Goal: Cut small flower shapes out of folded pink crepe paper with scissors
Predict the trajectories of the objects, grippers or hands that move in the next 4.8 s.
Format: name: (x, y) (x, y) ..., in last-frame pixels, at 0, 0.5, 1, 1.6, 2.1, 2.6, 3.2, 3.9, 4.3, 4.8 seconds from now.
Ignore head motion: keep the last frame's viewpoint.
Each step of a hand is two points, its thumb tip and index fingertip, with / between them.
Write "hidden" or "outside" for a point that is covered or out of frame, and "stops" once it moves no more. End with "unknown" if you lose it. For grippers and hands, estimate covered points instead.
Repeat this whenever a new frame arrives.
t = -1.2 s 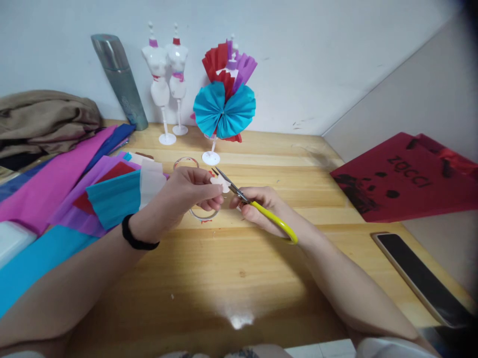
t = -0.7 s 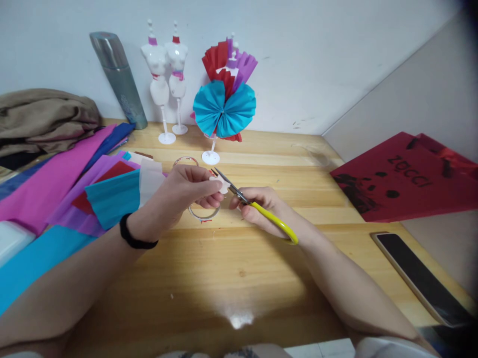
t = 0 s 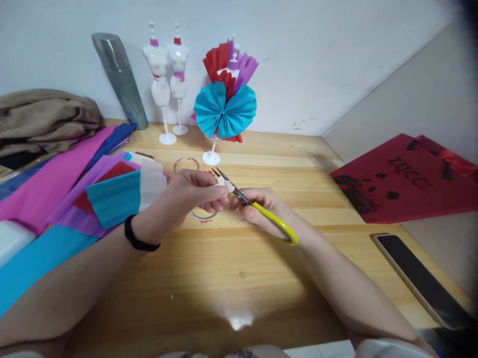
left hand: (232, 190)/(228, 200) (233, 190)/(228, 199) (231, 190)/(227, 198) (230, 189)/(225, 198) (230, 188)/(222, 193) (229, 189)/(223, 194) (226, 193)/(225, 197) (228, 194)/(222, 197) (227, 192)/(220, 194) (226, 190)/(218, 191)
right hand: (240, 212)/(238, 216) (238, 212)/(240, 216) (238, 211)/(242, 218) (236, 212)/(247, 218) (237, 211)/(246, 217) (241, 213)/(241, 217) (240, 213)/(246, 218) (241, 211)/(239, 218) (240, 210)/(248, 217) (241, 208)/(245, 218)

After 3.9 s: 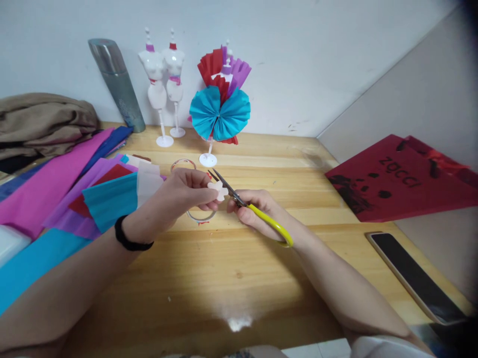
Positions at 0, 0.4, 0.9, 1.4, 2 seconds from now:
small pale pink paper flower: (218, 190) (217, 188) (216, 186) (213, 184) (210, 181)
left hand: (223, 196)/(217, 199) (222, 194)/(215, 196) (221, 191)/(213, 192) (217, 187)/(210, 191) (214, 182)/(207, 188)

